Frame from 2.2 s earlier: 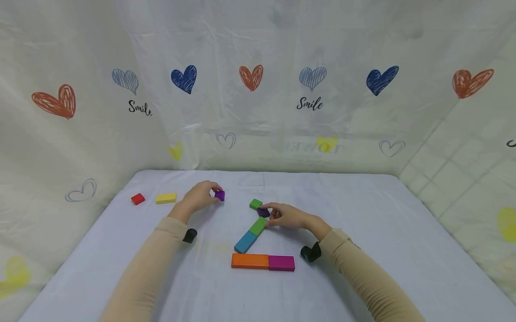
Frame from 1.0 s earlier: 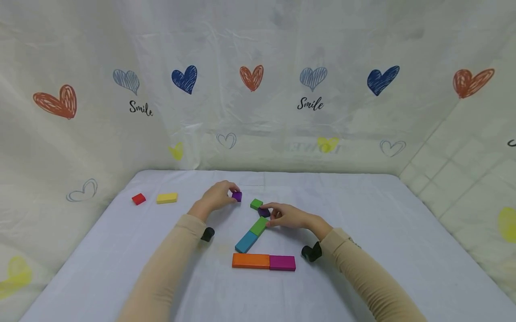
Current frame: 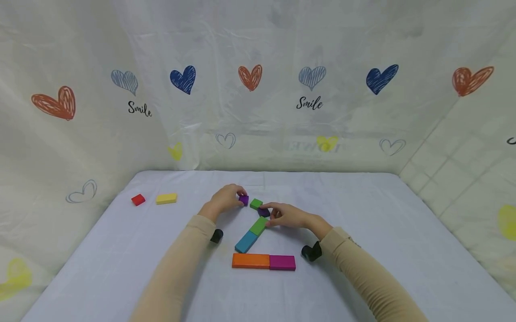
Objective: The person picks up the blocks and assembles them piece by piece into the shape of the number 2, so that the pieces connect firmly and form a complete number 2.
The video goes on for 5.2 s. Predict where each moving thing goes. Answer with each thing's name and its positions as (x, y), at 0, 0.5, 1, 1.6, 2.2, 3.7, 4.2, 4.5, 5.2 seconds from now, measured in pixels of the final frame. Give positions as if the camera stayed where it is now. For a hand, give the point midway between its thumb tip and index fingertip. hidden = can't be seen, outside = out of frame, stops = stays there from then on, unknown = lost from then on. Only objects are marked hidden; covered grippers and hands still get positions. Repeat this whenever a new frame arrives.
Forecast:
left hand: (251, 200) (253, 201) (254, 203) (254, 203) (254, 203) (234, 192) (210, 191) (197, 192) (179, 196)

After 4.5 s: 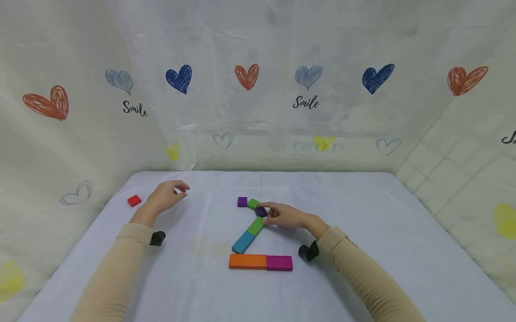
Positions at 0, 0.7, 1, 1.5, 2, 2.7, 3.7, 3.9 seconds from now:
yellow rectangular block: (162, 199) (162, 199) (162, 199) (164, 198) (167, 200) (177, 194) (199, 193) (202, 193)
left hand: (194, 192) (175, 196) (170, 198) (170, 199) (173, 201) (183, 195) (206, 194) (210, 195)

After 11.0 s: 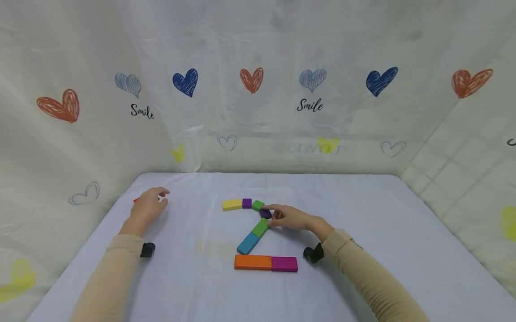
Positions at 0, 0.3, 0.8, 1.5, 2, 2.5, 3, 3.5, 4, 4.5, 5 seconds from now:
red square block: (135, 199) (135, 199) (135, 199) (135, 199) (141, 201) (141, 201) (144, 200) (155, 194) (166, 189) (177, 188) (188, 189)
left hand: (173, 196) (157, 194) (151, 197) (145, 201) (142, 203) (142, 204) (146, 203) (158, 197) (171, 191) (182, 189) (193, 190)

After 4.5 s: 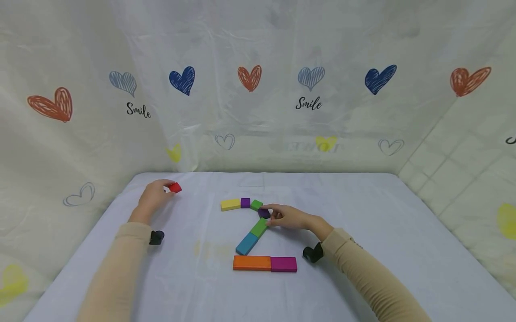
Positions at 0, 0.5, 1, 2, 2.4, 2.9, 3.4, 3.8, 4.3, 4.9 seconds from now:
red square block: (175, 188) (186, 189) (196, 191) (210, 199) (211, 202) (213, 205) stops
left hand: (179, 189) (191, 190) (201, 191) (215, 200) (217, 203) (219, 206) (220, 208) stops

